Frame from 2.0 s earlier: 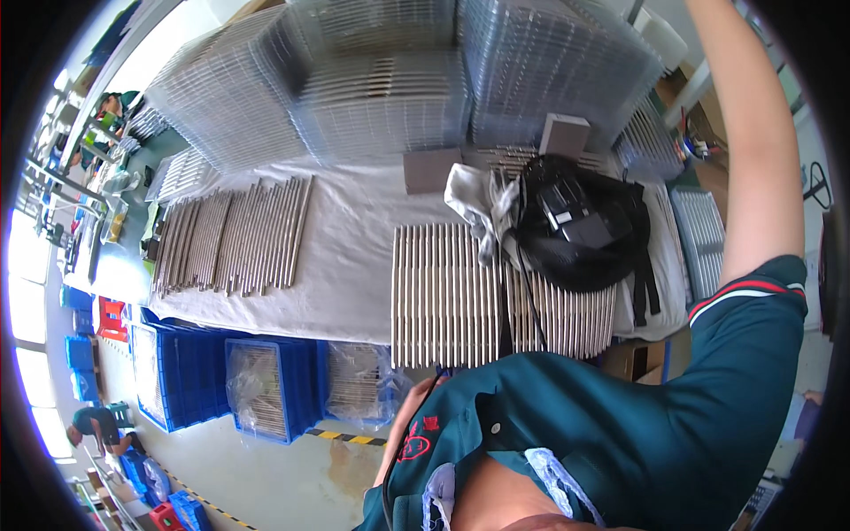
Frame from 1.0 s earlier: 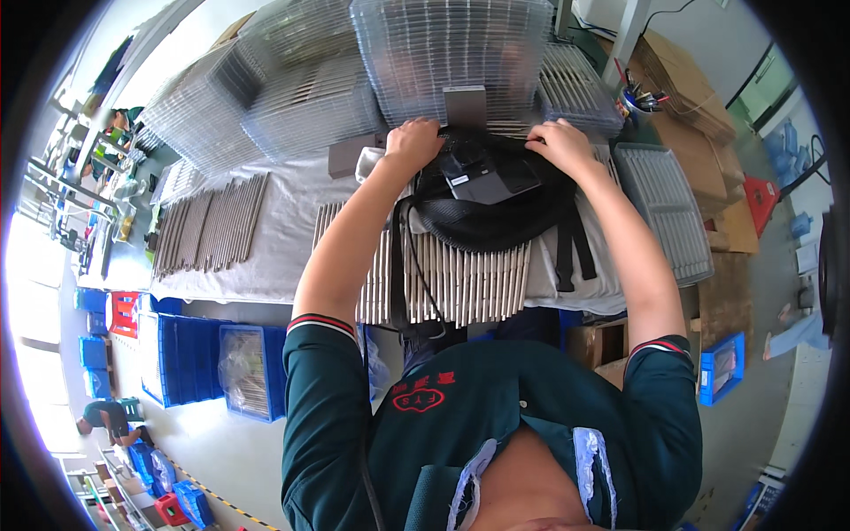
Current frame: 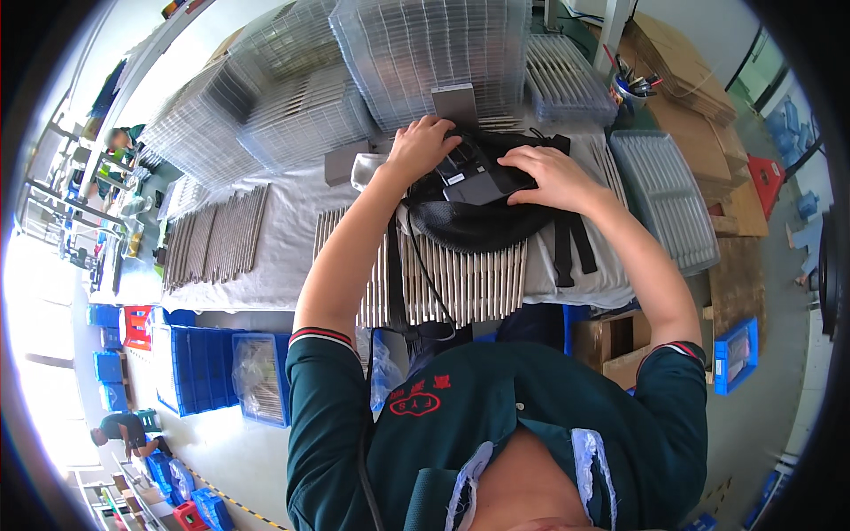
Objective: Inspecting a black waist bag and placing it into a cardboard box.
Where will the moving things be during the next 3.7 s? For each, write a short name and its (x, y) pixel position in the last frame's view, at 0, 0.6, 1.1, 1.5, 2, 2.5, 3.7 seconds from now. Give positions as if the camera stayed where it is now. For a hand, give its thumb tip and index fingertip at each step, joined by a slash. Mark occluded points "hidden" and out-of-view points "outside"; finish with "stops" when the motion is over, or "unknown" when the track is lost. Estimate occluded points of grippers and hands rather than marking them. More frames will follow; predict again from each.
left hand: (456, 144)/(451, 125) (469, 138)/(477, 135) (483, 123)/(481, 118) (454, 180)/(446, 142) (457, 162)/(447, 142) (449, 139)/(449, 124) (467, 120)/(460, 118)
right hand: (516, 197)/(505, 160) (546, 143)/(547, 144) (537, 140)/(539, 137) (538, 129)/(536, 134) (540, 154)/(542, 155) (538, 149)/(535, 138) (555, 188)/(553, 172)

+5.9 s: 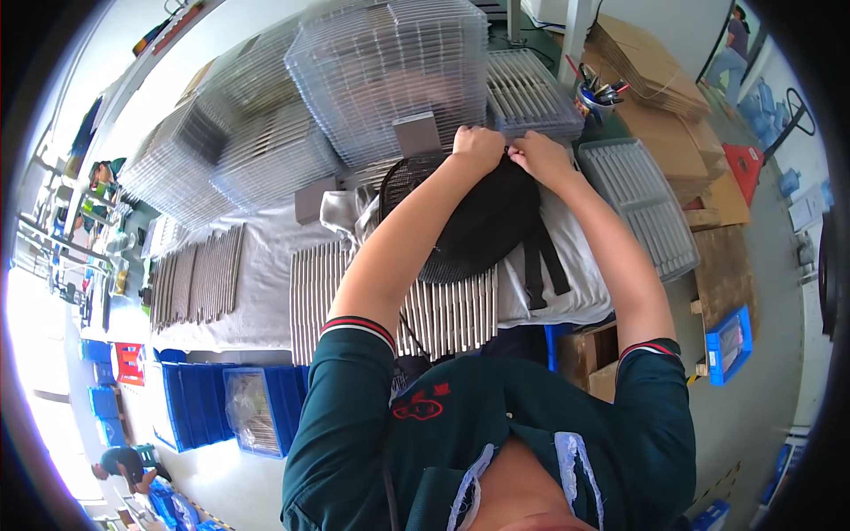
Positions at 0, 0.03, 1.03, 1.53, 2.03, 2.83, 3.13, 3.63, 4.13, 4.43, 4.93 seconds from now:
left hand: (498, 150)/(498, 146) (499, 150)/(498, 147) (507, 135)/(502, 115) (492, 146)/(497, 141) (494, 134)/(499, 127) (450, 174)/(455, 174) (422, 190)/(425, 190) (450, 158)/(449, 151) (413, 205)/(417, 202) (415, 209)/(411, 205) (421, 186)/(418, 181)
right hand: (517, 157)/(517, 151) (517, 155)/(518, 150) (523, 143)/(524, 139) (514, 135)/(518, 134) (509, 150)/(502, 130) (535, 146)/(535, 141) (522, 141)/(522, 136) (471, 168)/(466, 153) (497, 158)/(496, 151) (495, 159)/(493, 152) (456, 180)/(455, 168)

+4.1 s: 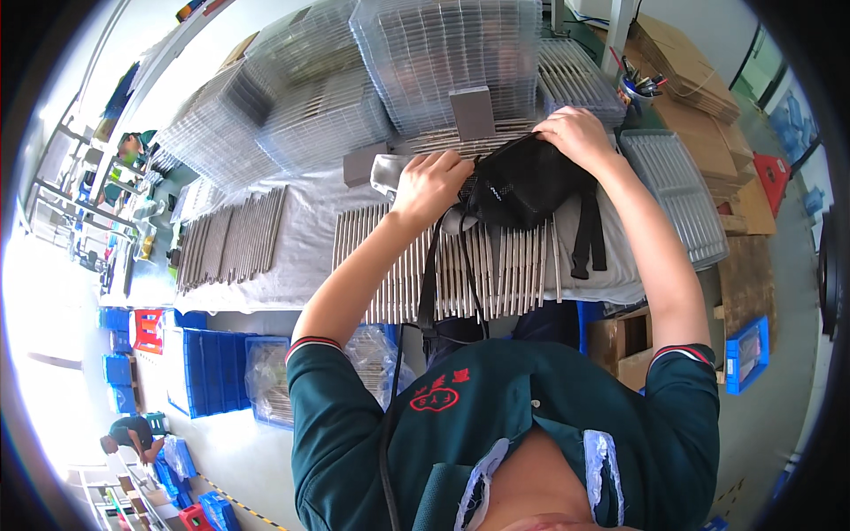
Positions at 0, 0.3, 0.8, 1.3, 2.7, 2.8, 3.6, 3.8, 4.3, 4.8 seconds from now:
black waist bag: (526, 182) (523, 184) (518, 185) (515, 184) (523, 177) (523, 177) (547, 174) (549, 176) (657, 156) (776, 357)
black cable: (401, 339) (401, 339) (401, 339) (401, 339) (401, 339) (396, 338) (356, 363) (347, 381) (300, 386) (455, 326)
left hand: (463, 174)/(467, 171) (464, 177)/(461, 173) (473, 155)/(470, 150) (477, 161)/(479, 148) (393, 372)/(393, 337) (417, 373)/(402, 330) (335, 407)/(360, 397) (315, 431)/(343, 415) (237, 475)/(279, 464) (382, 360)/(431, 360)
right hand: (543, 136)/(542, 130) (541, 137)/(538, 131) (505, 152)/(504, 142) (503, 151)/(501, 143) (519, 142)/(512, 132) (518, 140)/(516, 132) (569, 132)/(565, 119) (574, 128)/(569, 116) (735, 130)/(722, 109) unknown

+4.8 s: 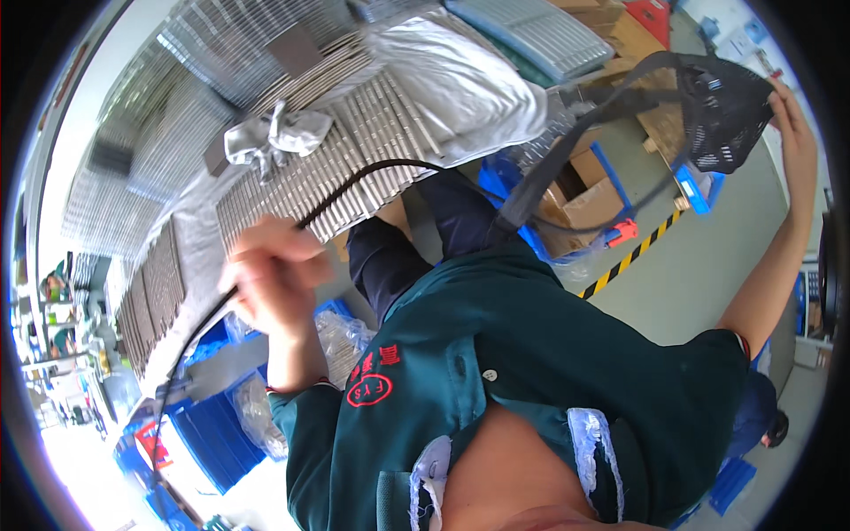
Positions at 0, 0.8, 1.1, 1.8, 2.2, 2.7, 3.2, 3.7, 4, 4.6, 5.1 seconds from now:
black waist bag: (724, 112) (631, 178) (606, 177) (591, 164) (593, 165) (569, 188) (582, 205) (565, 209) (567, 207) (574, 209) (578, 211)
open cardboard box: (579, 199) (579, 199) (579, 199) (578, 207) (597, 204) (602, 185) stops
black cable: (319, 210) (467, 233) stops
left hand: (229, 261)/(299, 249) (623, 179)/(616, 150) (614, 177)/(597, 160) (585, 160)/(570, 155) (589, 160)/(577, 154) (591, 171)/(580, 165) (605, 190)/(594, 184) (580, 195)/(567, 191) (581, 194)/(568, 189) (567, 228)/(548, 207) (580, 217)/(576, 200)
right hand: (779, 99)/(773, 76) (656, 174)/(655, 165) (624, 167)/(623, 160) (569, 202)/(572, 203) (617, 231)/(621, 238) (587, 199)/(580, 207) (623, 181)/(611, 181) (580, 182)/(582, 186) (590, 179)/(591, 186) (590, 201)/(588, 197) (604, 200)/(599, 194)

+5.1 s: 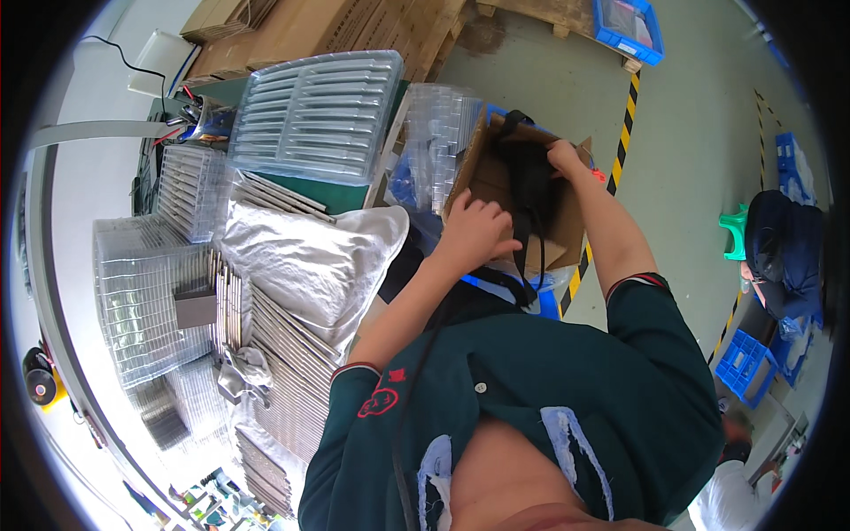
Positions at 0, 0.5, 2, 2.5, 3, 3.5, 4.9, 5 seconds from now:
black waist bag: (530, 183) (522, 208) (520, 190) (518, 198) (519, 178) (523, 180) (515, 187) (516, 186)
open cardboard box: (518, 194) (502, 213) stops
black cable: (436, 332) (432, 343) (367, 280) (396, 345) (410, 359) (410, 355) (416, 368) (415, 369)
left hand: (516, 246)/(502, 227) (504, 281)/(498, 275) (452, 290)/(490, 301) (473, 346)/(502, 341) (478, 342)/(508, 331) (482, 333)/(507, 319) (486, 338)/(513, 319) (487, 338)/(514, 318)
right hand: (549, 154)/(541, 147) (499, 197)/(519, 168) (503, 217)/(530, 186) (493, 214)/(522, 181) (503, 193)/(528, 176) (512, 190)/(534, 169) (497, 195)/(523, 169) (498, 190)/(522, 169)

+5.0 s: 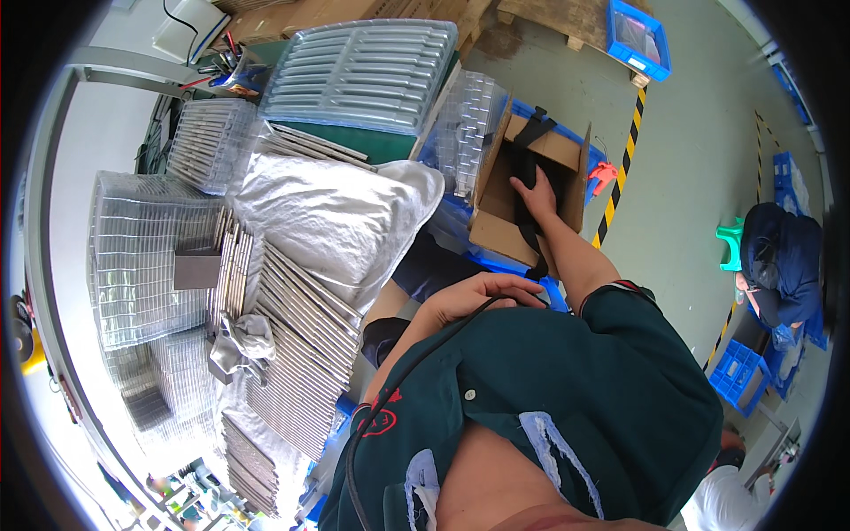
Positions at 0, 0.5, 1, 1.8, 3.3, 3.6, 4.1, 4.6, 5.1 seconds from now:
black waist bag: (530, 179) (536, 193) (535, 185) (568, 133) (554, 154) (533, 157) (532, 164) (525, 157) (531, 161)
open cardboard box: (530, 186) (530, 186) (540, 183) (523, 180) (510, 167) (522, 184) (526, 183) (526, 183) (538, 187)
black cable: (452, 329) (455, 327) (461, 311) stops
left hand: (519, 305)/(542, 289) (516, 303)/(538, 282) (517, 245)/(514, 229) (514, 224)/(533, 192) (525, 192)/(520, 157) (551, 234)/(559, 206) (525, 236)/(532, 238) (496, 226)/(499, 220) (494, 234)/(495, 220)
right hand: (513, 181)/(536, 164) (528, 165)/(544, 175) (541, 167)/(547, 180) (590, 124)/(588, 139) (585, 137)/(570, 137) (552, 128)/(552, 148) (546, 144)/(552, 158) (524, 158)/(535, 163) (584, 184)/(594, 182)

